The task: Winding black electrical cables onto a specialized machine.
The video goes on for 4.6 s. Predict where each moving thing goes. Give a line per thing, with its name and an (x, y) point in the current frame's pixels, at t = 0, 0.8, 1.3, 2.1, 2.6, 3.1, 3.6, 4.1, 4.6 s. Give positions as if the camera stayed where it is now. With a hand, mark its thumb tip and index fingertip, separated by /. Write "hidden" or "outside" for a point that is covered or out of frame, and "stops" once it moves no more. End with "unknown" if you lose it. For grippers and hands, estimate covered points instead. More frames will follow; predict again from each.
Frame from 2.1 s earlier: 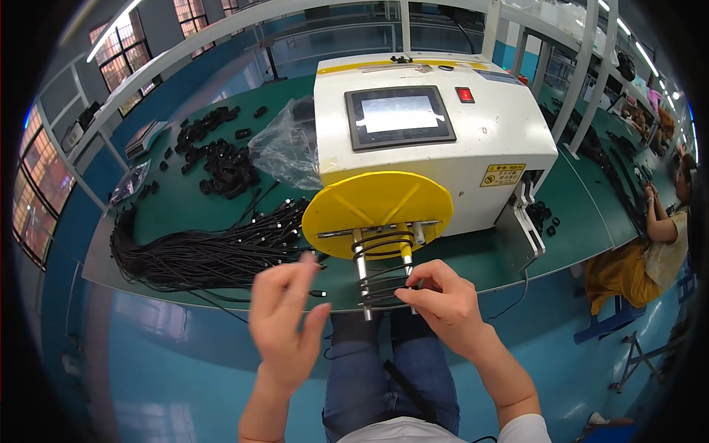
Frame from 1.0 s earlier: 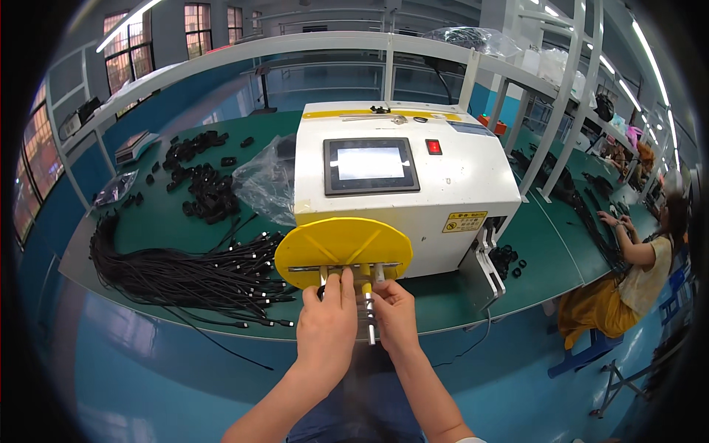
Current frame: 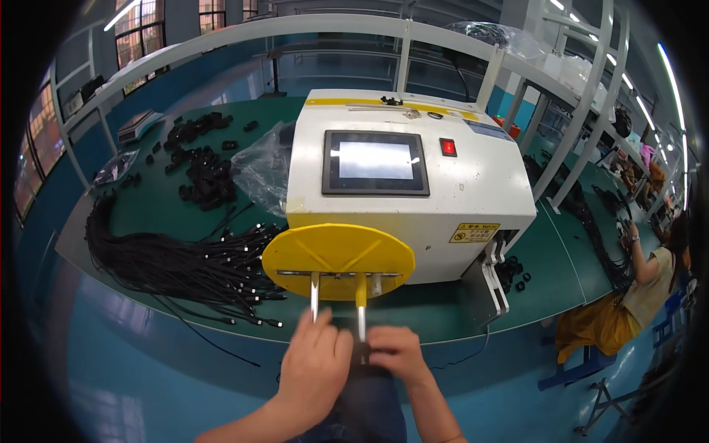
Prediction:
black cable coil: (357, 352) (376, 391) (375, 392) (372, 388) (368, 386) (389, 392) (436, 358) (420, 351) (395, 348)
small black ring: hidden hidden hidden hidden hidden (519, 281) (459, 373) (529, 314) hidden
left hand: (340, 346)/(343, 342) (391, 412)/(396, 402) (389, 408)/(388, 396) (388, 401)/(381, 393) (381, 398)/(373, 392) (396, 404)/(387, 397) (452, 372)/(453, 357) (436, 365)/(428, 353) (405, 365)/(401, 351)
right hand: (363, 361)/(364, 349) (384, 399)/(386, 395) (536, 284)/(538, 279) (519, 278)/(521, 277) (486, 282)/(490, 280) (517, 283)/(516, 284) (466, 367)/(468, 362) (528, 310)/(527, 309) (522, 285)/(523, 278)

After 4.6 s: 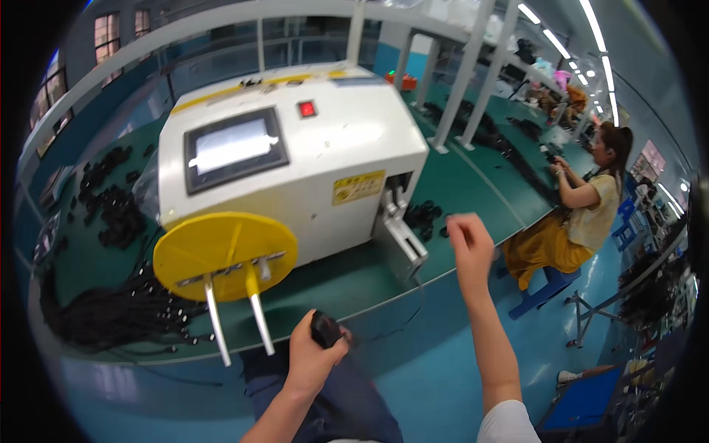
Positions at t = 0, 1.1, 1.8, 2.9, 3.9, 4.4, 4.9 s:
black cable coil: (326, 329) (308, 367) (318, 370) (311, 363) (308, 357) (312, 377) (310, 373)
left hand: (342, 343)/(333, 330) (328, 380)/(320, 371) (327, 377)/(323, 357) (329, 374)/(319, 354) (319, 373)/(330, 351) (328, 393)/(319, 366) (317, 383)/(291, 342)
right hand: (444, 229)/(444, 221) (352, 359)/(334, 338) (321, 375)/(310, 349) (316, 377)/(309, 345) (326, 369)/(311, 351) (312, 386)/(292, 365) (321, 366)/(315, 340)

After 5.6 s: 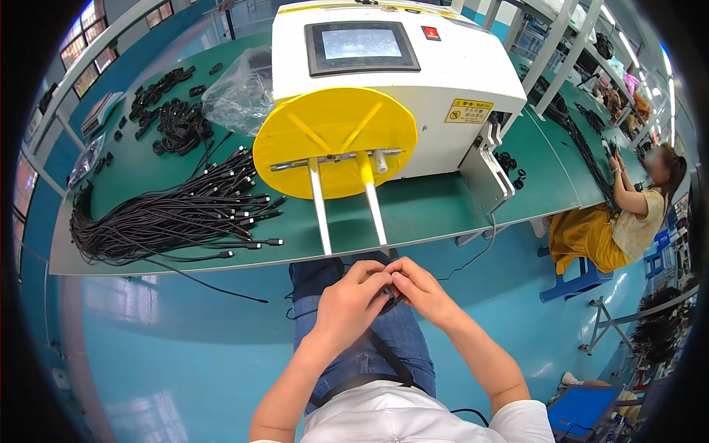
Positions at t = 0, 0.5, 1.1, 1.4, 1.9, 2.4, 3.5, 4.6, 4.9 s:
black cable coil: (388, 297) (391, 289) (386, 280) (382, 284) (383, 282) (381, 272) (378, 280) (205, 155) (202, 130)
left hand: (382, 291)/(391, 278) (376, 287)/(374, 276) (392, 301)/(381, 255) (394, 303)/(386, 266) (389, 306)/(386, 281) (375, 282)/(387, 270) (372, 298)/(360, 264) (210, 159)/(190, 149) (200, 130)/(198, 132)
right hand: (393, 276)/(383, 275) (401, 273)/(394, 267) (391, 291)/(382, 258) (392, 293)/(386, 262) (383, 289)/(377, 291) (392, 265)/(384, 265) (394, 273)/(383, 249) (363, 242)/(357, 229) (363, 247)/(357, 235)

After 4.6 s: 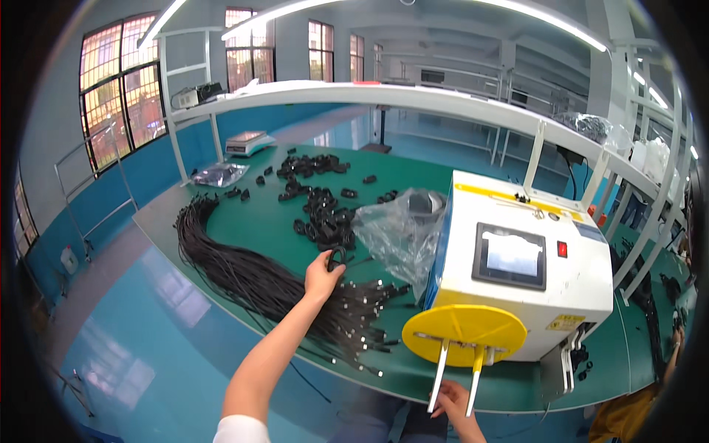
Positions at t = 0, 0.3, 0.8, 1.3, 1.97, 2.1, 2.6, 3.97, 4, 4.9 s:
black cable coil: (336, 259) (343, 237) (368, 238) stops
long black cable: hidden hidden hidden (405, 426) (388, 438) (383, 442) outside (439, 331) (438, 330) (407, 341)
left hand: (343, 269)/(328, 250) (345, 242)/(342, 241) (252, 379)/(293, 363) (383, 435)/(386, 426) (301, 428)/(300, 429) (277, 426)/(276, 428) (324, 424)/(331, 428) (409, 328)/(404, 331) (406, 329)/(402, 332) (342, 348)/(343, 354)
right hand: (438, 392)/(437, 380) (435, 395)/(434, 383) (405, 434)/(403, 421) (423, 437)/(426, 425) (478, 438)/(480, 437) (492, 437)/(492, 437) outside (476, 355)/(480, 350) (476, 355)/(480, 349) (482, 357)/(487, 352)

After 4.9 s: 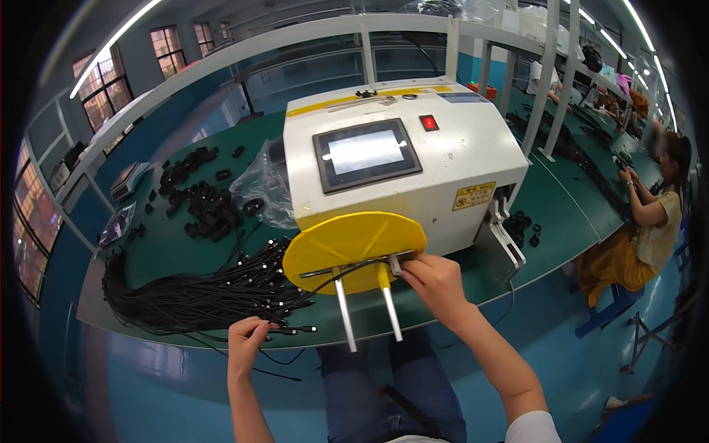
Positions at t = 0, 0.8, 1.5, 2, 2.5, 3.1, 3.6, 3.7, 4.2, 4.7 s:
long black cable: (316, 289) (311, 297) (348, 303) (368, 308) (371, 301) (369, 313) (370, 313) (370, 313) (369, 305) (369, 304)
left hand: (267, 324)/(272, 330) (263, 334)/(270, 335) (266, 337)/(273, 336) (320, 350)/(322, 339) (369, 341)/(379, 320) (349, 350)/(347, 337) (351, 346)/(344, 341) (353, 349)/(345, 342) (310, 344)/(316, 332) (328, 311)/(322, 303)
right hand: (402, 272)/(404, 266) (424, 301)/(424, 298) (420, 308)/(420, 305) (425, 310)/(425, 306) (423, 317)/(423, 313) (399, 338)/(393, 328) (403, 332)/(394, 325) (405, 333)/(395, 327) (376, 387)/(363, 372) (421, 320)/(413, 303)

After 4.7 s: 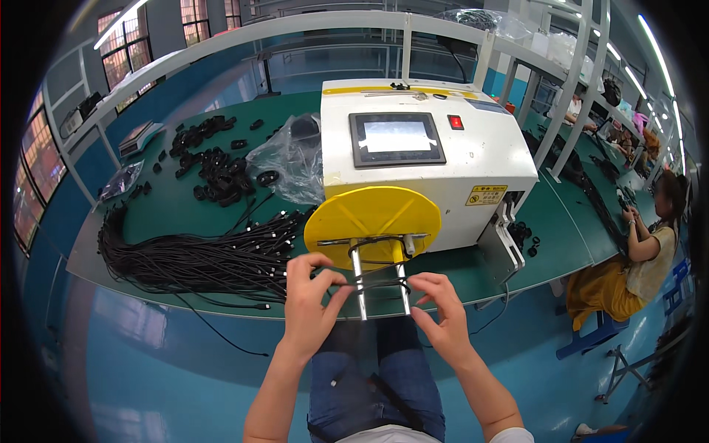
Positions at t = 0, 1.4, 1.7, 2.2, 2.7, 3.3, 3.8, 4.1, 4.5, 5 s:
long black cable: (380, 278) (399, 282) (335, 268) (305, 277) (307, 276) (306, 276) (309, 276) (360, 290) (377, 281) (382, 281)
left hand: (339, 280)/(334, 272) (411, 372)/(417, 361) (310, 351)/(314, 352) (254, 327)/(261, 334) (250, 325)/(256, 331) (246, 326)/(254, 330) (249, 331)/(257, 334) (290, 330)/(297, 330) (346, 295)/(346, 287) (379, 313)/(388, 295)
right hand: (425, 301)/(419, 284) (372, 350)/(369, 341) (406, 346)/(402, 336) (394, 344)/(387, 337) (387, 345)/(382, 341) (386, 347)/(380, 341) (383, 349)/(378, 344) (384, 348)/(379, 343) (386, 349)/(378, 342) (419, 318)/(412, 305)

